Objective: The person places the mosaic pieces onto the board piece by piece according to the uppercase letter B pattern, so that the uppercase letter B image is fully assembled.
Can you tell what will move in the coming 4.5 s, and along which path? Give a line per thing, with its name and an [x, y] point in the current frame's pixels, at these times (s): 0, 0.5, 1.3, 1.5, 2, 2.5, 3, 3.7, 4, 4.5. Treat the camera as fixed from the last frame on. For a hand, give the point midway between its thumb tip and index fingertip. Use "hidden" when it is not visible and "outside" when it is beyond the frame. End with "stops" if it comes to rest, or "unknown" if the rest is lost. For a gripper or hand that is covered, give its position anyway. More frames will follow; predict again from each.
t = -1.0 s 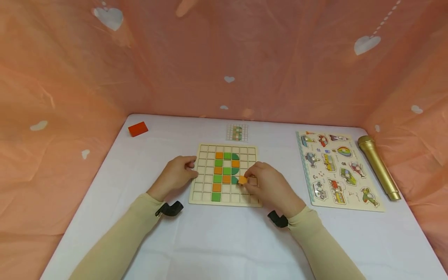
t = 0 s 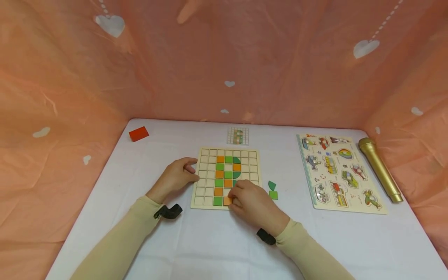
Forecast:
light green square mosaic tile: [274, 195] [274, 195] [274, 195] [274, 195] [274, 195] [274, 195] [273, 194] [244, 189] [237, 190] [237, 192]
left hand: [195, 169] [195, 169] [193, 179] [193, 189] stops
right hand: [228, 202] [227, 202] [227, 202] [230, 200] [265, 196] [273, 195] [273, 195] [244, 192] [236, 193] [237, 194]

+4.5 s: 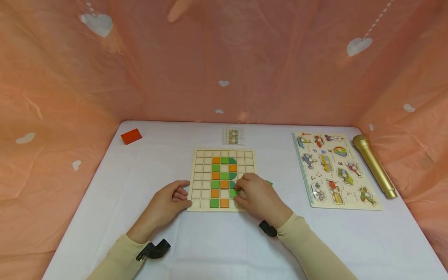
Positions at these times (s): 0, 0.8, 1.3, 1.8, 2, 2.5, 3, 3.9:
dark green quarter-circle mosaic tile: [270, 184] [269, 183] [269, 183] [272, 182] [271, 184] [262, 188] [238, 200] [233, 202]
right hand: [234, 195] [249, 186] [268, 186] [272, 183] [267, 186] [256, 190] [234, 202] [234, 202]

